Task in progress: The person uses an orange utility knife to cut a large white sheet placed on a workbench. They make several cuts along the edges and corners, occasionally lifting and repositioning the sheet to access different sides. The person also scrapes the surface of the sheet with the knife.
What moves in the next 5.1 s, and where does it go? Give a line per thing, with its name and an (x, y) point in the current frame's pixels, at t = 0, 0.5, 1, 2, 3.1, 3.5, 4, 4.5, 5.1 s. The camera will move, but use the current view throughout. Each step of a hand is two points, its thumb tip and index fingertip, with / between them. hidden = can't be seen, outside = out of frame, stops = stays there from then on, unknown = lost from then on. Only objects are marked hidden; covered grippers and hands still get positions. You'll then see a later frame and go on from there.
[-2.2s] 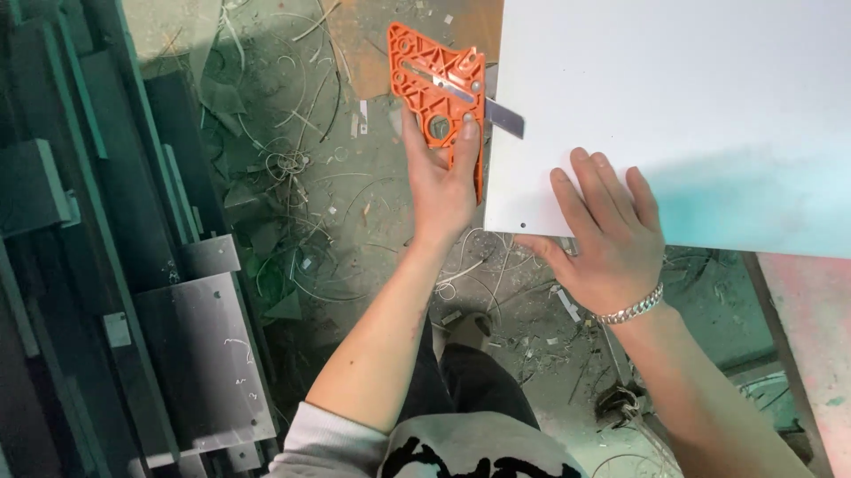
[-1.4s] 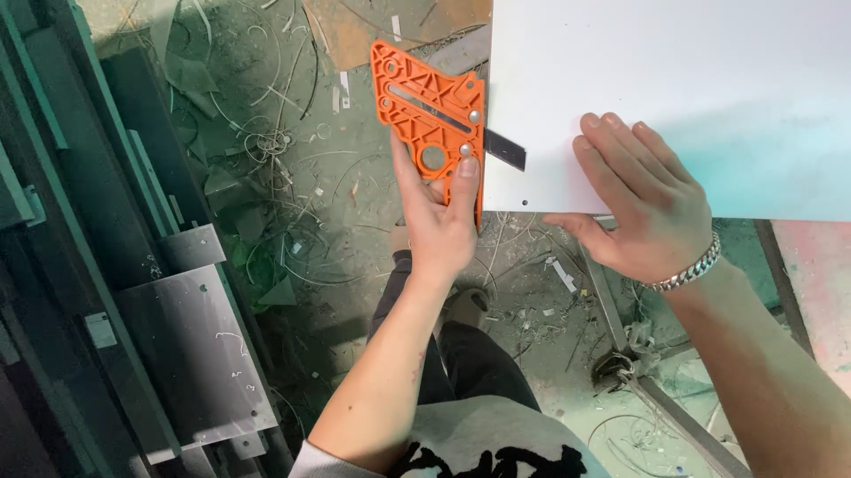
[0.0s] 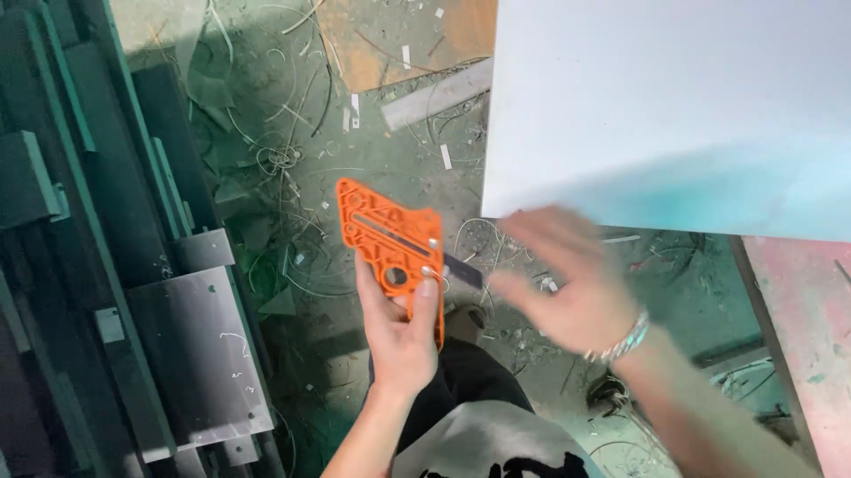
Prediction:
orange utility knife: (396, 247) (380, 177) (385, 74) (314, 28) outside (468, 21) (433, 302) outside outside
left hand: (426, 286)/(364, 238) (402, 235)/(331, 158) (279, 171)/(361, 38) (360, 16)/outside outside (458, 40)/(525, 6) (420, 298)/(447, 265) outside (491, 6)/outside
right hand: (493, 282)/(498, 221) (454, 252)/(455, 277) (448, 82)/(444, 135) (492, 27)/outside (625, 200)/(608, 145) (619, 220)/(611, 139) (603, 232)/(610, 134) (614, 230)/(615, 138) (608, 232)/(608, 137)

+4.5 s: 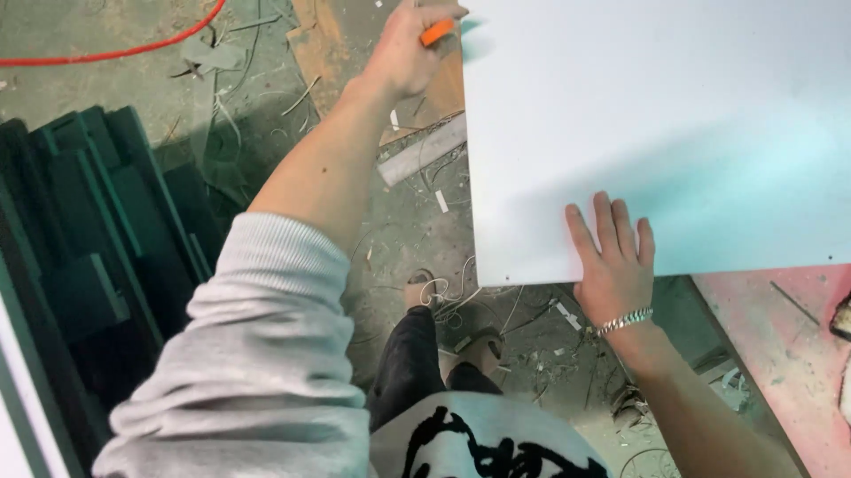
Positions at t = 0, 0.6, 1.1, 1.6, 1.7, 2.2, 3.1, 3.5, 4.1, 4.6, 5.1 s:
orange utility knife: (440, 31) (449, 101) (461, 373) (315, 200) (293, 155) (291, 32) outside outside (394, 15) outside (436, 69)
left hand: (448, 37)/(464, 11) (459, 120)/(460, 96) (448, 376)/(485, 349) (337, 197)/(347, 168) (317, 150)/(326, 125) (325, 33)/outside outside outside outside outside (466, 41)/(474, 53)
right hand: (588, 273)/(572, 209) (584, 275)/(566, 208) (571, 278)/(562, 206) (420, 184)/(437, 145) (411, 92)/(425, 62) (406, 130)/(413, 93) outside outside outside (515, 24)/(511, 16) (604, 20)/outside

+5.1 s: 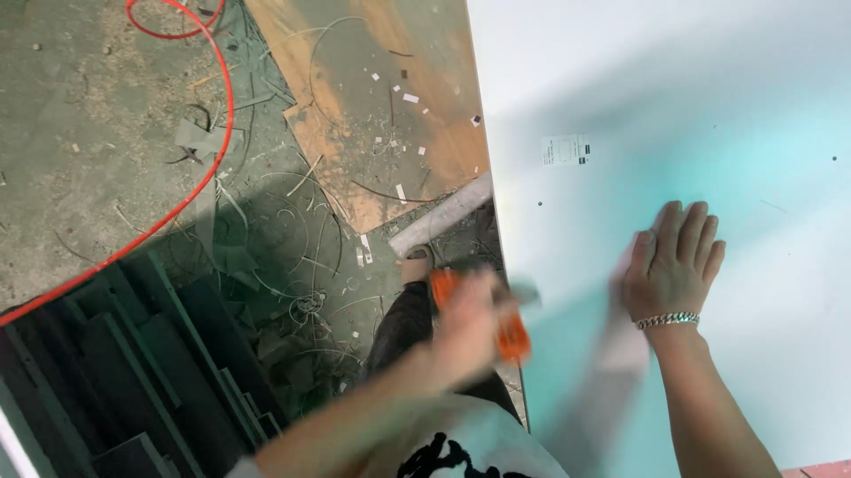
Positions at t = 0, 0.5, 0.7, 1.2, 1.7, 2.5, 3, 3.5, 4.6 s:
orange utility knife: (495, 319) (358, 253) (324, 200) (412, 115) (392, 16) outside (465, 131) outside outside
left hand: (524, 297)/(530, 299) (380, 255)/(386, 221) (356, 197)/(353, 170) (439, 118)/(446, 94) (423, 13)/outside outside (499, 117)/(505, 108) outside outside
right hand: (648, 239)/(680, 205) (434, 301)/(435, 267) (466, 211)/(513, 170) (502, 321)/(509, 286) (508, 332)/(557, 314) outside outside outside (473, 27)/outside

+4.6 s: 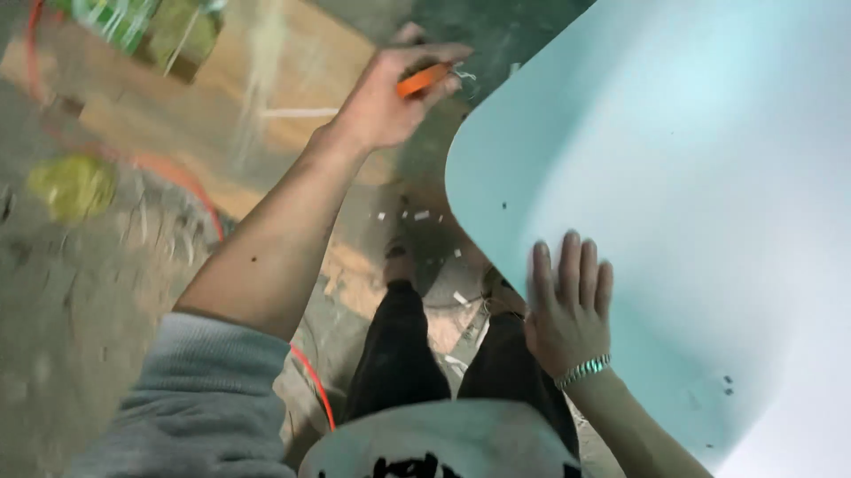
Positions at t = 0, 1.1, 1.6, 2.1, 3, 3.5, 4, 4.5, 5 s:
orange utility knife: (425, 80) (421, 242) (394, 25) outside outside outside outside (412, 129) outside
left hand: (454, 80)/(468, 51) (382, 184)/(415, 209) (431, 12)/outside outside outside outside outside (462, 122)/(453, 131) outside
right hand: (543, 302)/(539, 248) (525, 288)/(558, 237) (366, 259)/(348, 230) (409, 165)/(421, 115) (774, 74)/(827, 73) (767, 77)/(822, 73) (766, 73)/(827, 70) (759, 70)/(820, 62) (773, 70)/(831, 66)

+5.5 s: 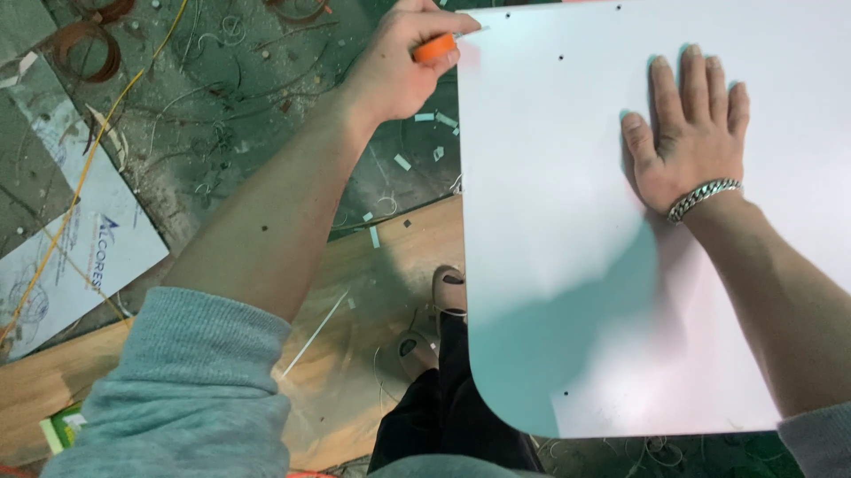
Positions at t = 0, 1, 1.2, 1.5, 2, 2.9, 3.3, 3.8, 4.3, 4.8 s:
orange utility knife: (436, 48) outside outside outside outside hidden hidden hidden hidden outside
left hand: (453, 49)/(474, 26) (283, 429)/(275, 397) (263, 458)/(258, 427) (363, 446)/(354, 401) outside/(425, 422) (457, 424)/(437, 380) (531, 362)/(506, 323) (643, 330)/(625, 298) (673, 35)/(652, 46) outside
right hand: (629, 117)/(659, 57) (379, 473)/(387, 436) (451, 374)/(462, 335) (387, 457)/(381, 423) outside (615, 395)/(617, 394) outside outside/(839, 397) (849, 398)/(795, 391) (731, 395)/(719, 417)

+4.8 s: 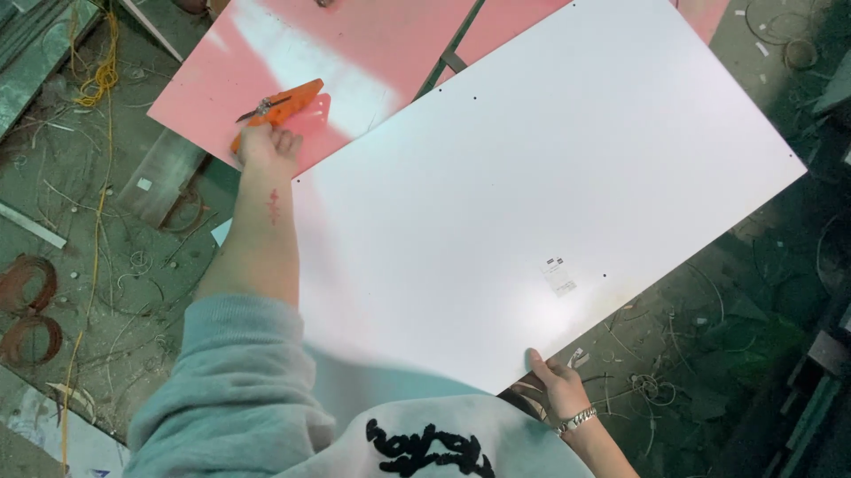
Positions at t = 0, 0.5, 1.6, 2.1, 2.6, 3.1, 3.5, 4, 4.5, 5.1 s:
orange utility knife: (278, 110) (297, 112) stops
large white panel: (519, 199) (519, 199) (390, 19) (343, 35) (400, 68) (465, 132) (496, 220) (510, 229) (518, 236) (508, 235)
left hand: (267, 129)/(271, 128) (285, 352)/(307, 363) outside outside outside (333, 315)/(367, 342) (514, 338)/(527, 348) (561, 323)/(574, 337) (563, 325)/(573, 343) (565, 327)/(601, 340)
right hand: (530, 351)/(534, 370) (539, 339)/(552, 360) (491, 9)/(471, 40) (490, 90)/(441, 110) outside unknown

